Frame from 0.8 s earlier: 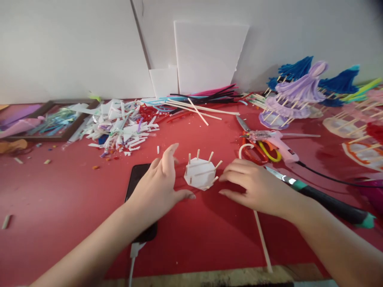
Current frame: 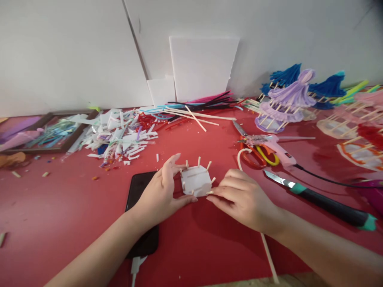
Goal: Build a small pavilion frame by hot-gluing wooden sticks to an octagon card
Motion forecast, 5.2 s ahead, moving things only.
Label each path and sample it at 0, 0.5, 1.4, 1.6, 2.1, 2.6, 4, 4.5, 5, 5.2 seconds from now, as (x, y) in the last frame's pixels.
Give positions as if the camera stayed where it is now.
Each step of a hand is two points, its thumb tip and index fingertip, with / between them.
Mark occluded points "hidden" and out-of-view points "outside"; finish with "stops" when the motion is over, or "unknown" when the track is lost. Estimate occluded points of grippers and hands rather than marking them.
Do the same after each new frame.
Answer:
white octagon card with wooden sticks: (196, 180) (196, 180) (196, 182) (196, 182) (198, 184) (198, 183) (188, 179) (185, 177) (189, 184) (190, 196)
cream pipe cleaner: (262, 234) (262, 234) (262, 234) (262, 234) (262, 234) (262, 234) (251, 208) (254, 210) (230, 175) (283, 231)
left hand: (195, 197)/(184, 160) (195, 197)/(184, 160) (196, 200)/(186, 160) (197, 205)/(185, 160) (182, 180)/(183, 179) (181, 179)/(184, 178) (180, 172)/(179, 171) (180, 168)/(178, 165) (181, 176)/(186, 166) (183, 181)/(190, 172)
right hand: (212, 195)/(212, 197) (209, 193)/(207, 196) (213, 186)/(212, 187) (214, 186)/(212, 187) (215, 187)/(212, 186) (214, 186)/(212, 185) (231, 169)/(227, 165) (236, 171)/(229, 169) (240, 180)/(232, 176) (234, 175)/(234, 186)

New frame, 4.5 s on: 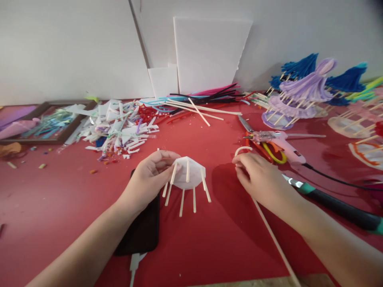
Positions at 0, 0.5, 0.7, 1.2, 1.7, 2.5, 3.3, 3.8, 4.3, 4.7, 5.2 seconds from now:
white octagon card with wooden sticks: (187, 173) (192, 181) (193, 194) (200, 230) (210, 169) (194, 172) (196, 176) (204, 189) stops
cream pipe cleaner: (259, 210) (234, 173) (291, 233) (269, 228) (259, 218) (259, 224) (258, 221) (263, 224) (263, 225) stops
left hand: (183, 164)/(180, 160) (183, 172)/(189, 161) (185, 178)/(193, 168) (206, 195)/(211, 188) (182, 156)/(193, 155) (187, 178)/(194, 164) (197, 177)/(201, 162) (205, 181)/(211, 174) stops
right hand: (241, 168)/(233, 166) (245, 177)/(236, 173) (240, 172)/(239, 184) (212, 206)/(220, 209) (230, 160)/(237, 170) (228, 167)/(220, 177) (224, 171)/(220, 174) (225, 180)/(221, 178) (224, 181)/(220, 180) (225, 182)/(222, 181) (225, 182)/(223, 181)

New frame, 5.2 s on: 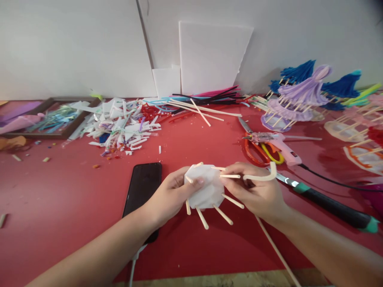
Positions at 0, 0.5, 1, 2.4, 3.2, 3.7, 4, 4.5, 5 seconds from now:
white octagon card with wooden sticks: (205, 186) (209, 179) (209, 178) (211, 177) (205, 168) (206, 168) (208, 160) (198, 165) (206, 176)
cream pipe cleaner: (259, 220) (262, 216) (261, 215) (258, 214) (259, 214) (261, 217) (256, 214) (262, 232) (258, 212)
left hand: (206, 178)/(211, 172) (199, 175)/(194, 166) (199, 172)/(192, 163) (196, 169)/(190, 163) (191, 165)/(185, 161) (191, 166)/(184, 159) (199, 184)/(197, 160) (207, 180)/(191, 153) (202, 181)/(197, 159)
right hand: (223, 177)/(222, 177) (227, 174)/(224, 173) (228, 175)/(227, 173) (229, 173)/(230, 170) (227, 174)/(224, 170) (229, 179)/(225, 178) (229, 167)/(229, 167) (218, 192)/(213, 176) (256, 153)/(246, 153)

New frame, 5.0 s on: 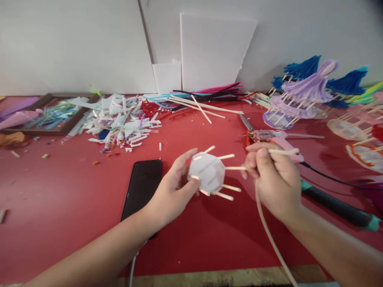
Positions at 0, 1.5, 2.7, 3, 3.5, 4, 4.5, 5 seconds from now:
white octagon card with wooden sticks: (207, 173) (212, 165) (210, 161) (209, 161) (205, 165) (195, 160) stops
cream pipe cleaner: (260, 210) (254, 209) (253, 209) (253, 209) (252, 214) (254, 221) (259, 214) (261, 218)
left hand: (202, 178)/(198, 156) (201, 174)/(197, 153) (201, 170)/(193, 146) (200, 168)/(193, 148) (195, 168)/(189, 143) (204, 174)/(187, 145) (203, 174)/(186, 150) (204, 174)/(185, 148)
right hand: (258, 150)/(248, 150) (237, 160)/(230, 158) (228, 165)/(236, 185) (228, 166)/(230, 179) (223, 169)/(222, 169) (236, 175)/(231, 164) (233, 156)/(222, 168) (224, 170)/(215, 178)

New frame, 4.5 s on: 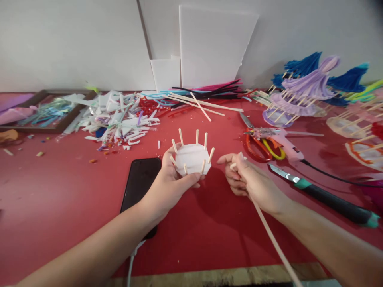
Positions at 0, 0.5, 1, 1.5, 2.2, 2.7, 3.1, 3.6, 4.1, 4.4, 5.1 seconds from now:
white octagon card with wooden sticks: (192, 159) (192, 157) (191, 155) (192, 156) (196, 159) (201, 162) (191, 156) (187, 155) (188, 154) (195, 157) (202, 160)
cream pipe cleaner: (259, 212) (261, 216) (258, 222) (260, 221) (246, 219) (235, 222) (232, 223) (246, 217) (253, 218) (255, 228) (260, 235)
left hand: (202, 172)/(185, 148) (203, 172)/(184, 146) (202, 169)/(182, 144) (201, 170)/(185, 146) (205, 175)/(189, 145) (207, 177)/(192, 147) (199, 169)/(180, 142) (196, 166)/(178, 140) (197, 167)/(176, 139) (201, 172)/(184, 141) (207, 177)/(191, 143)
right hand: (233, 154)/(221, 166) (223, 168)/(214, 176) (222, 175)/(211, 178) (223, 175)/(214, 178) (212, 184)/(220, 188) (207, 184)/(216, 188) (209, 185)/(214, 190) (216, 173)/(216, 179) (216, 176)/(212, 174) (214, 181)/(210, 177) (217, 182)/(215, 186)

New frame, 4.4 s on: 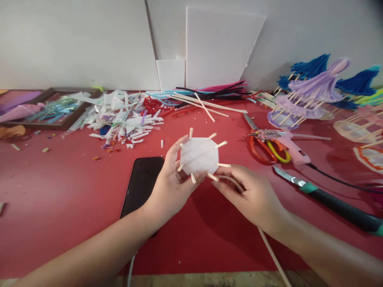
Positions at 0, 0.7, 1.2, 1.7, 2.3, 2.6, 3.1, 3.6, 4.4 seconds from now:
white octagon card with wooden sticks: (199, 156) (206, 160) (206, 159) (194, 153) (191, 151) (198, 156) (204, 161) stops
cream pipe cleaner: (260, 230) (265, 239) (266, 240) (261, 218) (217, 205) (215, 192) (250, 226) (250, 220) (246, 224)
left hand: (205, 171)/(189, 140) (211, 177)/(195, 143) (215, 179)/(207, 163) (205, 168)/(199, 163) (198, 172)/(191, 161) (202, 177)/(196, 167) (210, 185)/(203, 172) (209, 182)/(205, 168) (208, 187)/(204, 169)
right hand: (218, 182)/(213, 177) (221, 182)/(219, 186) (221, 184)/(218, 187) (227, 179)/(229, 187) (221, 209)/(214, 209) (212, 197)/(211, 199) (212, 186)/(216, 200) (209, 188)/(213, 191) (211, 187)/(221, 193)

